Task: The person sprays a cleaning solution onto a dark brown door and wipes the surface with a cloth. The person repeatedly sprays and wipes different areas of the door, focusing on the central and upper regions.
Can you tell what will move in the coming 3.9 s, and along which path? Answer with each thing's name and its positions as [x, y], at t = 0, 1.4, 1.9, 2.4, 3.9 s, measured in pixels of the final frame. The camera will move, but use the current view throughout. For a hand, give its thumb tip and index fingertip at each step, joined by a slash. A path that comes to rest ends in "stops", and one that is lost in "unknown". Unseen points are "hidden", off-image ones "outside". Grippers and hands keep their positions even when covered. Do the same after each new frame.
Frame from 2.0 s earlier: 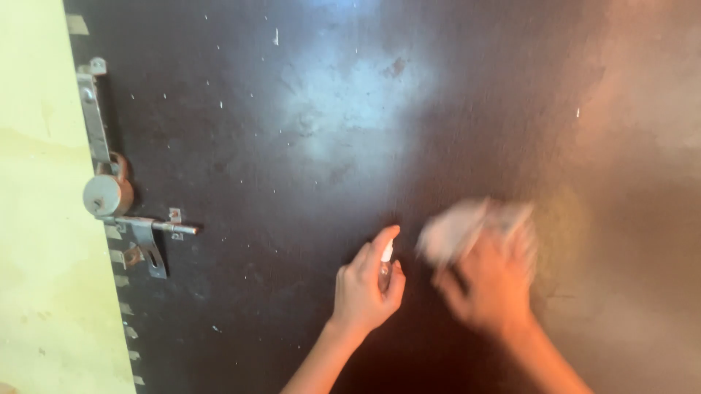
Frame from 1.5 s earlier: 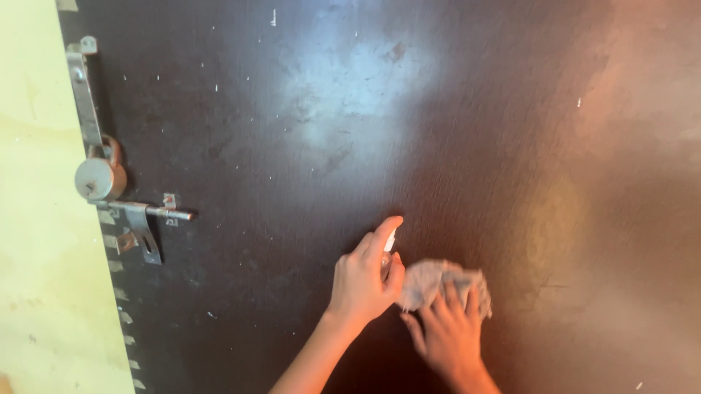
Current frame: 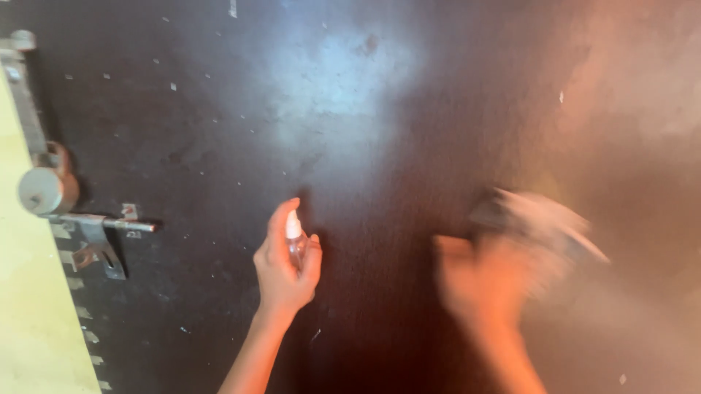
grey cleaning cloth: [537, 235] [397, 230] [483, 127] [442, 123] [505, 305]
small clear spray bottle: [297, 247] [299, 255] [290, 255] [304, 256] [368, 263]
left hand: [309, 235]/[295, 202] [314, 248]/[305, 208] [303, 242]/[289, 205] [318, 245]/[299, 205] [380, 256]/[371, 216]
right hand: [447, 242]/[508, 210] [344, 274]/[374, 236] [398, 171]/[444, 125] [395, 191]/[409, 146] [447, 320]/[482, 285]

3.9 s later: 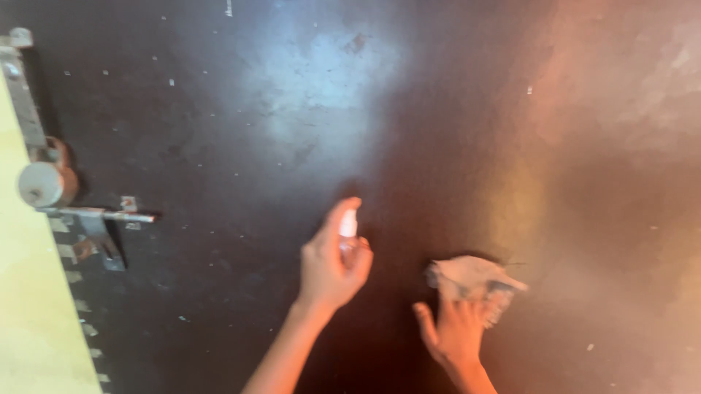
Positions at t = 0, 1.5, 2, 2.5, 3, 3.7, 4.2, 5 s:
grey cleaning cloth: [474, 283] [667, 291] outside outside [656, 156] [466, 168] [670, 264] [545, 218]
small clear spray bottle: [347, 246] [512, 293] [557, 257] [536, 266] [486, 284] [392, 279] [389, 270] [344, 250]
left hand: [358, 240]/[349, 203] [517, 286]/[535, 254] [574, 255]/[578, 217] [551, 262]/[554, 227] [501, 281]/[499, 245] [406, 275]/[404, 241] [403, 272]/[405, 234] [356, 245]/[360, 205]
right hand: [423, 300]/[453, 266] [604, 283]/[647, 271] [676, 235]/outside [657, 186]/[693, 157] [581, 177]/[606, 152] [433, 219]/[443, 186] [602, 281]/[629, 269] [467, 237]/[507, 208]

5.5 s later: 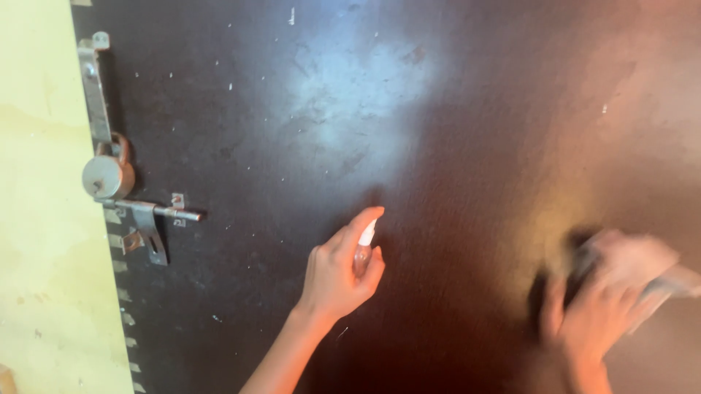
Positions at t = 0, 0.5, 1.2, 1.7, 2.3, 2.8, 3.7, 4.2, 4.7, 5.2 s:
grey cleaning cloth: [633, 271] [454, 272] [403, 263] [344, 262] [379, 235] [399, 182] [299, 264] [221, 182] [295, 150] [275, 200]
small clear spray bottle: [363, 255] [313, 239] [228, 237] [251, 241] [263, 236] [250, 237] [176, 237] [153, 246] [145, 248] [116, 258]
left hand: [376, 252]/[376, 211] [326, 235]/[319, 193] [239, 210]/[211, 168] [266, 215]/[244, 171] [275, 219]/[255, 177] [265, 216]/[240, 175] [177, 208]/[134, 174] [152, 218]/[91, 190] [143, 218]/[80, 189] [106, 228]/[29, 209]
right hand: [548, 279]/[599, 247] [418, 316]/[439, 275] [384, 314]/[381, 273] [313, 310]/[324, 265] [334, 286]/[361, 245] [338, 231]/[371, 190] [284, 315]/[283, 267] [201, 246]/[202, 183] [255, 200]/[271, 158] [248, 262]/[257, 216]

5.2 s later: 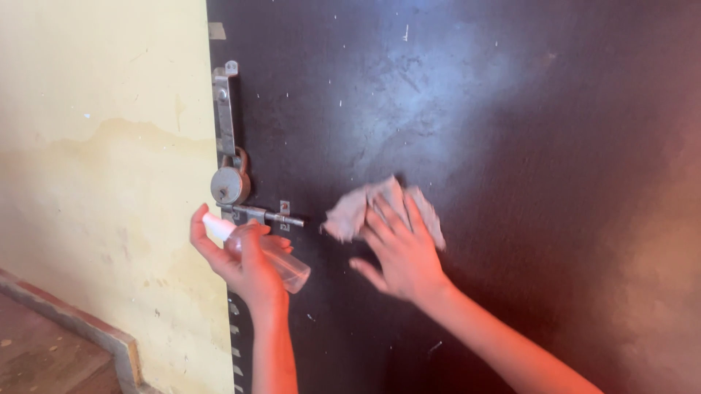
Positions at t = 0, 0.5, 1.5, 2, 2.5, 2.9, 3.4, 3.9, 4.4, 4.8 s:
grey cleaning cloth: [381, 212] [331, 200] [537, 270] [550, 262] [574, 375] [603, 383] [616, 377] [622, 326] [428, 298] [347, 291]
small clear spray bottle: [259, 253] [283, 246] [344, 248] [448, 258] [517, 354] outside [568, 389] [591, 381] [581, 346] [588, 279]
left hand: [254, 227]/[204, 207] [286, 219]/[240, 192] [350, 219]/[310, 188] [464, 240]/[445, 196] [572, 355]/[557, 342] outside [627, 393]/[626, 382] [626, 333]/[630, 352] [493, 309]/[457, 272] [415, 289]/[380, 265]
right hand: [354, 269]/[363, 226] [319, 258]/[316, 207] [462, 287]/[502, 249] [493, 291]/[522, 264] [581, 392]/[575, 362] outside/[608, 345] [650, 393]/[676, 367] outside/[611, 358] [599, 325]/[583, 286] [563, 271]/[567, 228]

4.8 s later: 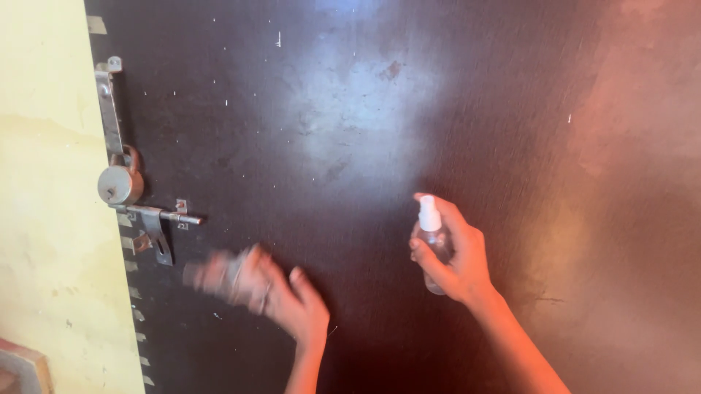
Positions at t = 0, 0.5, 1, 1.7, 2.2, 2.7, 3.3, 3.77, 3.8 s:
grey cleaning cloth: [232, 279] [353, 286] [339, 295] [268, 277] [272, 264] [332, 279] [266, 224] [314, 260] [299, 245]
small clear spray bottle: [435, 245] [409, 253] [414, 252] stops
left hand: [304, 270]/[268, 251] [396, 313]/[386, 283] [382, 310]/[362, 277] [316, 265]/[287, 246] [304, 291]/[294, 252] [340, 313]/[346, 279] [312, 251]/[280, 210] [335, 278]/[331, 253] [324, 271]/[320, 245]
right hand: [417, 241]/[419, 202] [393, 253]/[394, 227] [394, 254]/[405, 224] [399, 247]/[408, 207] [401, 245]/[417, 207] [406, 242]/[425, 206] [405, 237]/[428, 204] stops

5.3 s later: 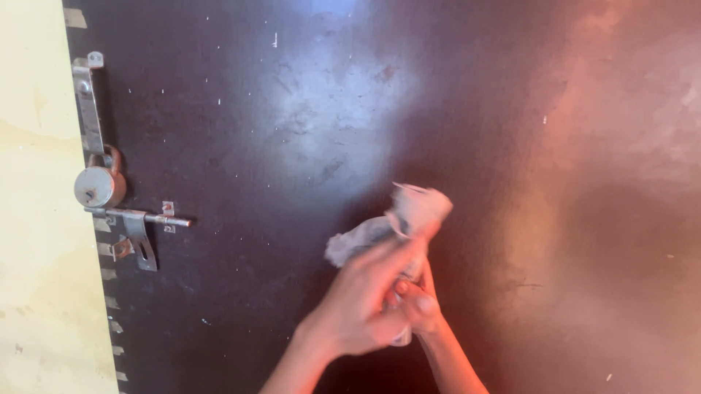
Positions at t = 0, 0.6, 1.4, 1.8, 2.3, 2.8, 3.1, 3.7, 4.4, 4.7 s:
grey cleaning cloth: [392, 224] [360, 193] [238, 170] [313, 175] [346, 189] [235, 238] [333, 277] [366, 307] [302, 245] [385, 234]
small clear spray bottle: [403, 304] [406, 245] [422, 237] [421, 240] [423, 238] [421, 237] [419, 236] [431, 242] [438, 247] [434, 250]
left hand: [428, 302]/[430, 223] [285, 205]/[351, 181] [286, 181]/[262, 149] [338, 216]/[333, 196] [370, 228]/[369, 192] [291, 226]/[250, 207] [358, 306]/[343, 267] [377, 350]/[381, 302] [340, 278]/[326, 236] [408, 282]/[404, 240]
right hand: [399, 283]/[392, 225] [380, 246]/[401, 190] [409, 225]/[432, 185] [408, 229]/[428, 191] [410, 225]/[433, 189] [411, 221]/[435, 187] [408, 221]/[432, 187] [412, 239]/[415, 195] [423, 239]/[438, 200] [421, 240]/[438, 202]

